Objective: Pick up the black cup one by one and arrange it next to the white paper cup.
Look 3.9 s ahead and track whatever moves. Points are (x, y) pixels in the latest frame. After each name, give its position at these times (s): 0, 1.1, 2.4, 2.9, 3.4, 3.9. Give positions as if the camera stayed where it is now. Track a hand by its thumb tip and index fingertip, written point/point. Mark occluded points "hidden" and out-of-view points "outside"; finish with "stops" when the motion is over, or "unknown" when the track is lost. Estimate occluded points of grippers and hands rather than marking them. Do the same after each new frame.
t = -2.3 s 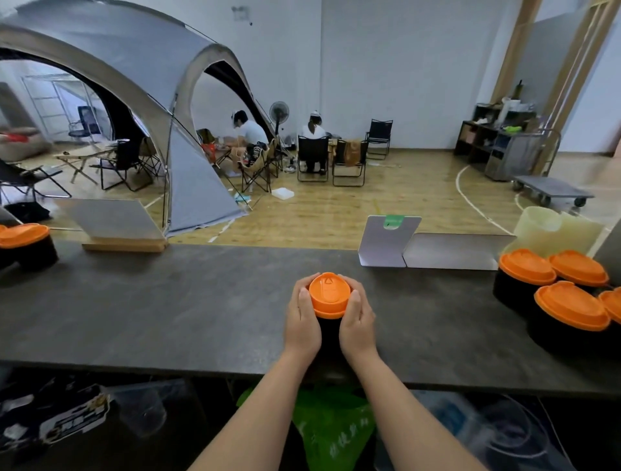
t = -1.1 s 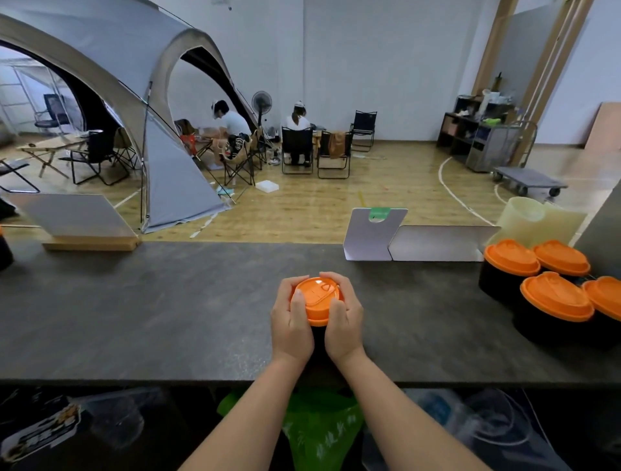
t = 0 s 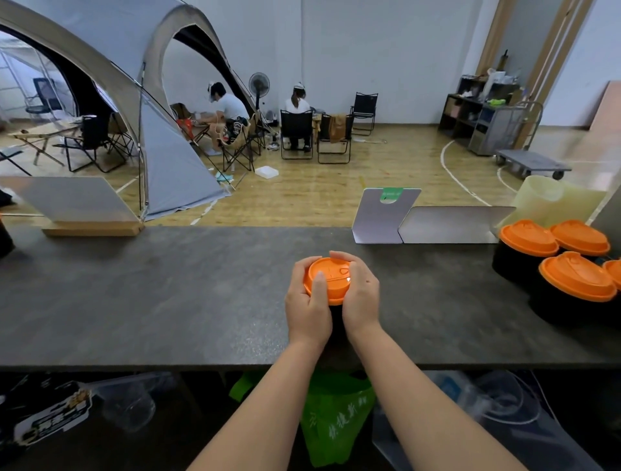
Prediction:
black cup with orange lid: (331, 289) (285, 281) outside outside outside outside
left hand: (322, 269)/(320, 255) (269, 262)/(275, 249) outside outside outside outside
right hand: (350, 262)/(331, 253) (303, 260)/(293, 247) (16, 284)/(4, 275) outside outside outside

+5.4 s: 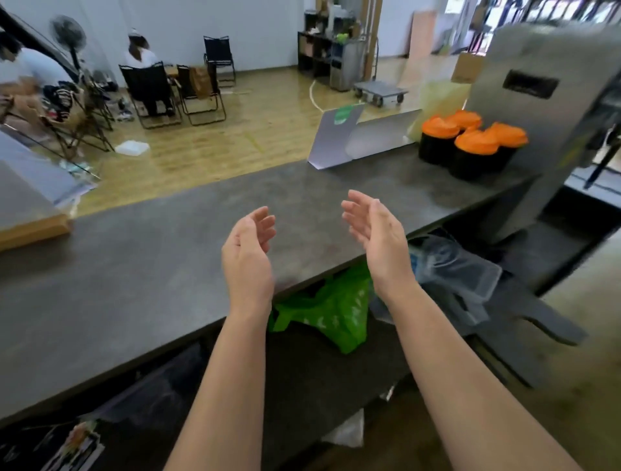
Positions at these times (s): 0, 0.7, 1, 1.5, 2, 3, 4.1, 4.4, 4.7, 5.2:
black cup with orange lid: (474, 153) (474, 153) (474, 151) (456, 157) (298, 177) (212, 217) stops
left hand: (244, 222)/(270, 210) (421, 156)/(425, 154) (455, 141)/(443, 149) (446, 143)/(438, 151) (281, 166)/(287, 170) (179, 194)/(194, 191) (183, 204)/(190, 191) (182, 204)/(178, 189) (179, 200)/(187, 193) (173, 212)/(184, 195)
right hand: (374, 203)/(348, 193) (499, 152)/(494, 149) (495, 153)/(492, 155) (482, 153)/(465, 160) (318, 162)/(307, 174) (211, 194)/(202, 192) (217, 190)/(193, 191) (218, 189)/(196, 192) (220, 185)/(206, 193) (230, 194)/(210, 192)

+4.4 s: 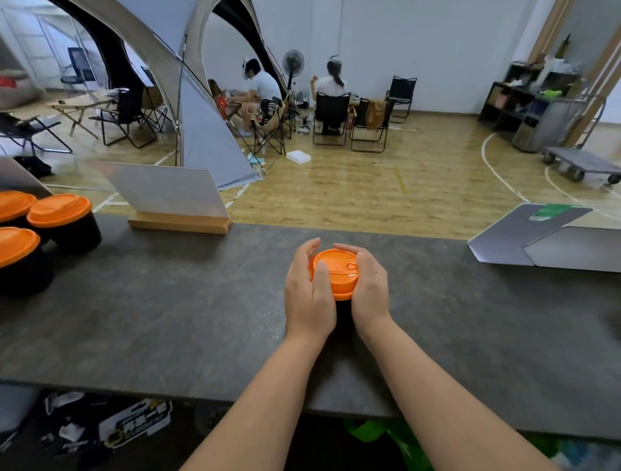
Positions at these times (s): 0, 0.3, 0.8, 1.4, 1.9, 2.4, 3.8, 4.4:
black cup with orange lid: (338, 283) (343, 287) (342, 285) (340, 289) (339, 286) (345, 285) (147, 292) outside
left hand: (319, 261)/(322, 242) (318, 257)/(328, 250) (307, 267)/(324, 250) (305, 268)/(317, 248) (294, 263)/(305, 255) (308, 270)/(314, 250) (136, 297)/(140, 268) outside
right hand: (358, 255)/(336, 249) (363, 253)/(345, 255) (369, 266)/(349, 255) (363, 267)/(342, 255) (360, 271)/(345, 256) (361, 267)/(344, 252) (208, 263)/(197, 277) outside

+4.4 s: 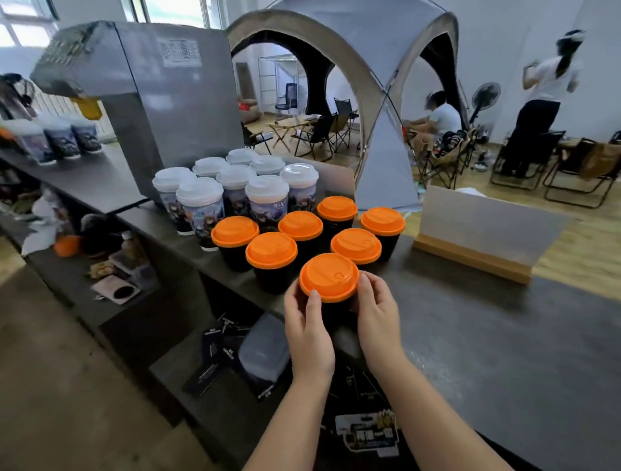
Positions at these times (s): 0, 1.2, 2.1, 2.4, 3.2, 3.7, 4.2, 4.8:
black cup with orange lid: (330, 288) (344, 289) hidden hidden hidden hidden hidden hidden
left hand: (313, 289)/(304, 273) (410, 267)/(428, 257) unknown
right hand: (358, 273)/(350, 272) (509, 280)/(494, 269) unknown

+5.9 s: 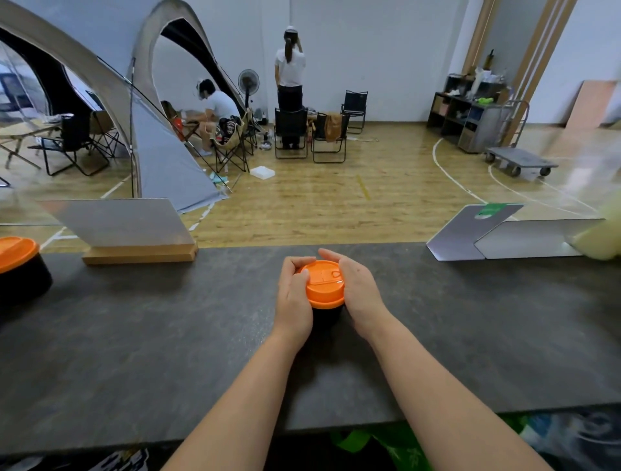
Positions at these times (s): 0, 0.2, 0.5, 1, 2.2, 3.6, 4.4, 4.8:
black cup with orange lid: (325, 293) (324, 293) (318, 296) (314, 294) (308, 297) (315, 300) (323, 314) (320, 314)
left hand: (309, 273)/(317, 264) (304, 268)/(317, 260) (294, 267)/(310, 263) (317, 296)/(300, 259) (312, 311)/(287, 275) (288, 288)/(300, 267) (283, 287)/(298, 278) (290, 299)/(305, 279)
right hand: (338, 262)/(320, 252) (336, 261)/(318, 254) (341, 275)/(321, 266) (337, 272)/(320, 263) (323, 291)/(315, 270) (340, 280)/(319, 269) (354, 277)/(335, 278) (343, 290)/(320, 281)

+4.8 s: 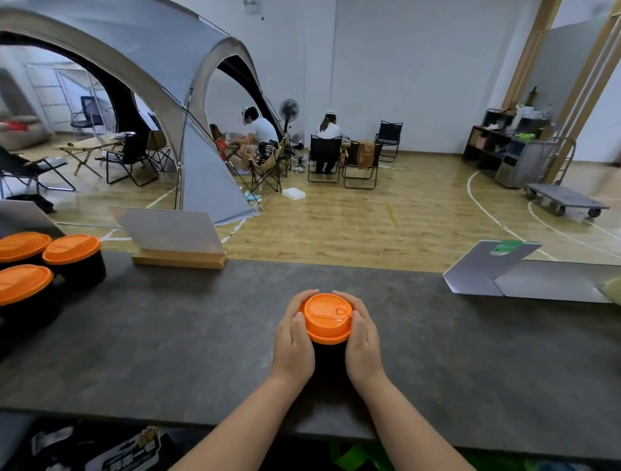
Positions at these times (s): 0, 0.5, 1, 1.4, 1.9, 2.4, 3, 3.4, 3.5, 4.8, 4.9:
black cup with orange lid: (328, 327) (327, 323) (309, 320) (170, 277) (118, 264) (117, 263) (117, 263) hidden hidden hidden hidden
left hand: (302, 310)/(317, 294) (295, 304)/(302, 293) (259, 319)/(286, 307) (126, 287)/(152, 270) (84, 263)/(111, 254) (64, 268)/(91, 260) (191, 265)/(217, 263) (367, 333)/(384, 329) (421, 360)/(439, 356) outside outside
right hand: (351, 308)/(332, 298) (351, 308)/(340, 295) (326, 308)/(324, 291) (188, 269)/(189, 254) (133, 254)/(149, 246) (144, 251)/(156, 243) (250, 277)/(241, 270) (440, 360)/(432, 342) (511, 392)/(499, 372) outside outside

